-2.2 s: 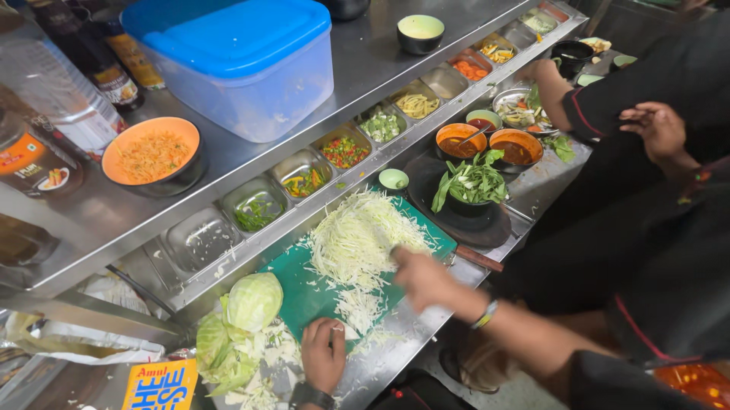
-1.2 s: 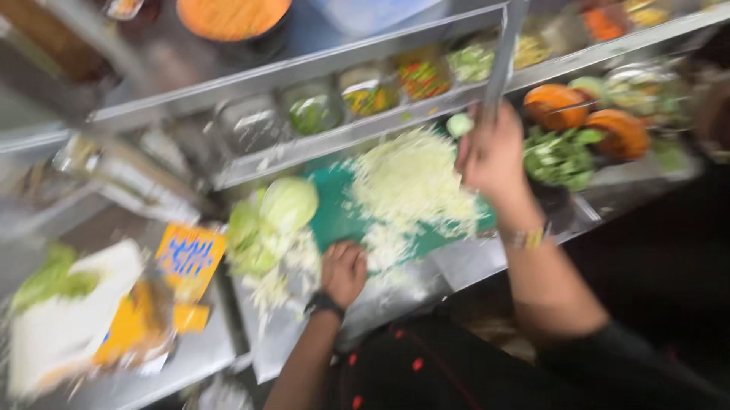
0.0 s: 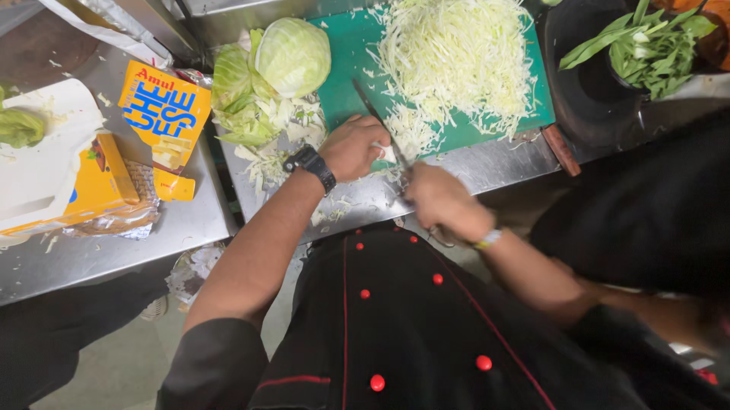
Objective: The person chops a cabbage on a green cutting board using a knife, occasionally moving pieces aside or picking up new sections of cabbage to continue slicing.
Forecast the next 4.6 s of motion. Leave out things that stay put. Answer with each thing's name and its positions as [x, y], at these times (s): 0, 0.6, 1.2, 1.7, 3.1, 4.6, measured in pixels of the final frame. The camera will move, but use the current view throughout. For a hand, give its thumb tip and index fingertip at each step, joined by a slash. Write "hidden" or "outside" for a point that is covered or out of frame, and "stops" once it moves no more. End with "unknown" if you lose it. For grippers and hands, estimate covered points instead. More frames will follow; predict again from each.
long knife with wooden handle: [382, 128] [384, 134] [380, 110] [441, 117] hidden [393, 154]
small white cabbage chunk: [386, 153] [386, 153] [408, 143] [426, 135] stops
left hand: [380, 152]/[383, 146] [379, 152]/[383, 145] [391, 140]/[390, 138] outside [654, 272]/[620, 269] [284, 409]/[274, 400]
right hand: [415, 214]/[412, 199] [416, 210]/[411, 189] [404, 186]/[406, 178] [447, 187]/[450, 175] outside [408, 213]/[400, 191]

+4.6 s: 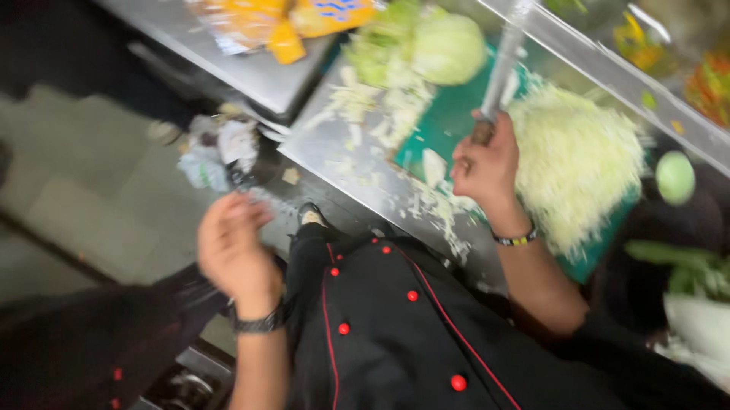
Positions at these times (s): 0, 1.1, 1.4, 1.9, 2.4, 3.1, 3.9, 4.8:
long knife with wooden handle: [500, 74] [461, 73] [461, 66] [459, 51] [457, 31] [457, 62] [457, 53] [456, 66]
small white cabbage chunk: [433, 167] [449, 85] [446, 85] [446, 86] [446, 84] hidden hidden hidden
left hand: [236, 208]/[233, 196] [441, 73]/[450, 65] [440, 75]/[448, 67] [438, 76]/[446, 68] [439, 76]/[445, 69] [441, 74]/[446, 65] [437, 71]/[441, 67] [439, 70]/[442, 70]
right hand: [465, 147]/[475, 120] [446, 169]/[461, 142] [441, 169]/[456, 138] [439, 151]/[456, 128] [435, 112]/[450, 106] [434, 160]/[454, 137] [434, 153]/[450, 127] [435, 161]/[453, 136]

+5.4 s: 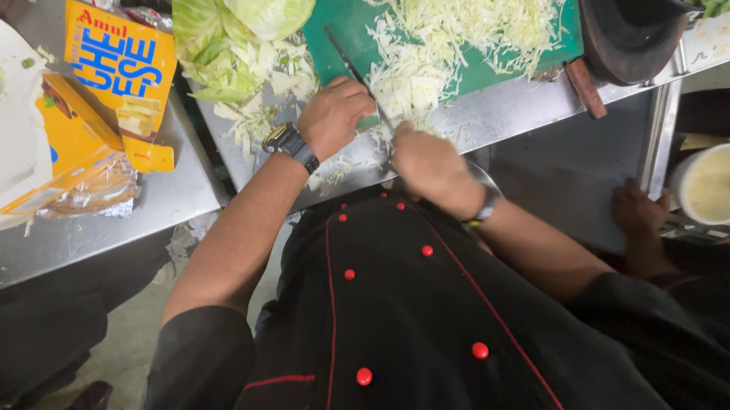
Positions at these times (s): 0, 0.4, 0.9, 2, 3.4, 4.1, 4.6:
long knife with wooden handle: [365, 89] [354, 70] [350, 69] hidden [391, 53] [326, 9] [369, 117]
pale green cabbage section: [271, 11] [271, 11] [271, 11] [271, 11] [336, 92] [347, 68] [331, 82]
pile of shredded cabbage: [462, 28] [462, 28] [462, 28] outside outside stops
left hand: [361, 111]/[368, 110] [360, 110]/[368, 112] [361, 114]/[369, 112] [268, 42]/[246, 14] [318, 104]/[296, 86] [349, 97]/[309, 47] [347, 100]/[306, 63]
right hand: [400, 160]/[412, 146] [392, 141]/[395, 131] [392, 144]/[396, 131] [462, 102]/[466, 97] [418, 153]/[415, 146] [381, 139]/[374, 123] [386, 165]/[395, 141]

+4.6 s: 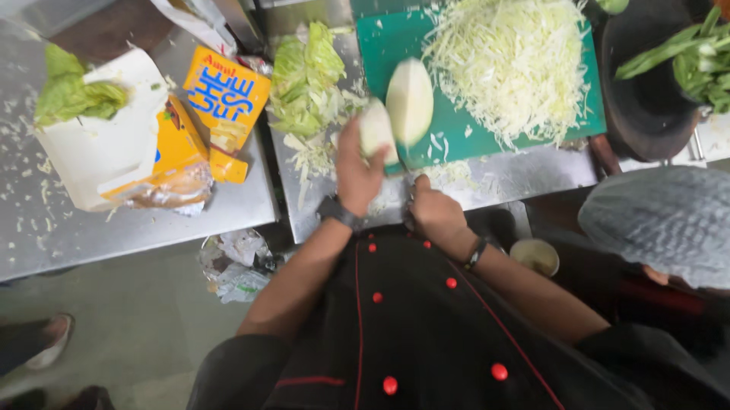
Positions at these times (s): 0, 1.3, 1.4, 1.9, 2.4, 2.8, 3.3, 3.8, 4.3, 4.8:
long knife with wooden handle: [405, 163] [410, 139] [407, 138] [402, 153] [385, 82] [312, 92] [312, 92] [312, 92] [312, 92] [353, 79]
pale green cabbage section: [376, 131] [377, 109] [375, 106] [295, 146] [272, 167] [242, 177] [259, 177] [278, 176] [277, 156] [278, 155]
white inner cabbage piece: hidden hidden hidden hidden hidden hidden hidden [345, 141] [312, 93] [312, 93]
left hand: [385, 147]/[357, 113] [380, 114]/[349, 75] [379, 112]/[347, 72] [305, 148]/[293, 133] [274, 160]/[297, 142] [292, 157]/[323, 145] [314, 159]/[325, 160] [291, 154]/[307, 150] [295, 153]/[316, 150] [322, 169]/[331, 160]
right hand: [410, 207]/[420, 188] [430, 184]/[435, 170] [427, 183]/[436, 169] [421, 207]/[414, 200] [412, 173]/[413, 141] [316, 190]/[319, 186] [327, 191]/[322, 178] [383, 131]/[380, 119] [355, 180]/[343, 174] [411, 162]/[400, 142]

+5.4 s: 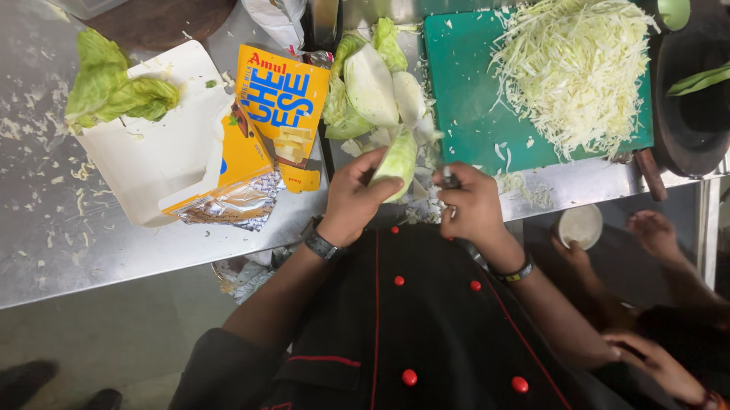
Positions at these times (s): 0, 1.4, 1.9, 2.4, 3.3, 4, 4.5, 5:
long knife with wooden handle: [440, 162] [413, 144] [416, 176] [380, 157] [427, 181] [501, 185] [569, 162] [574, 139]
pale green cabbage section: [396, 165] [380, 177] [381, 176] [388, 189] [365, 180] [601, 177] [613, 131] [559, 137]
left hand: [399, 183]/[397, 155] [362, 189]/[360, 160] [371, 183]/[369, 159] [372, 192]/[372, 170] [311, 185]/[319, 153] [445, 157]/[444, 128] [491, 120]/[503, 92] [476, 127]/[489, 119]
right hand: [449, 207]/[441, 197] [450, 193]/[438, 185] [435, 194]/[426, 187] [436, 208]/[428, 199] [461, 232]/[452, 227] [483, 231]/[479, 218] [519, 231]/[505, 230] [519, 222]/[517, 211]

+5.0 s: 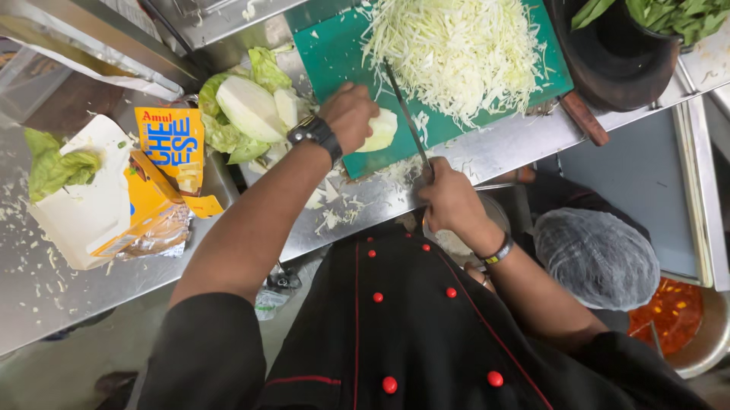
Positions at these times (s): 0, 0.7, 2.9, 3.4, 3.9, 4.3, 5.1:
long knife with wooden handle: [409, 123] [406, 129] hidden hidden [414, 72] [414, 72] [403, 105]
pale green cabbage section: [378, 130] [354, 142] hidden hidden [515, 143] [438, 117] [361, 114]
right hand: [431, 209]/[426, 199] [420, 198]/[413, 183] outside outside [573, 253]/[589, 227] [464, 153]/[473, 89] [431, 182]/[417, 176]

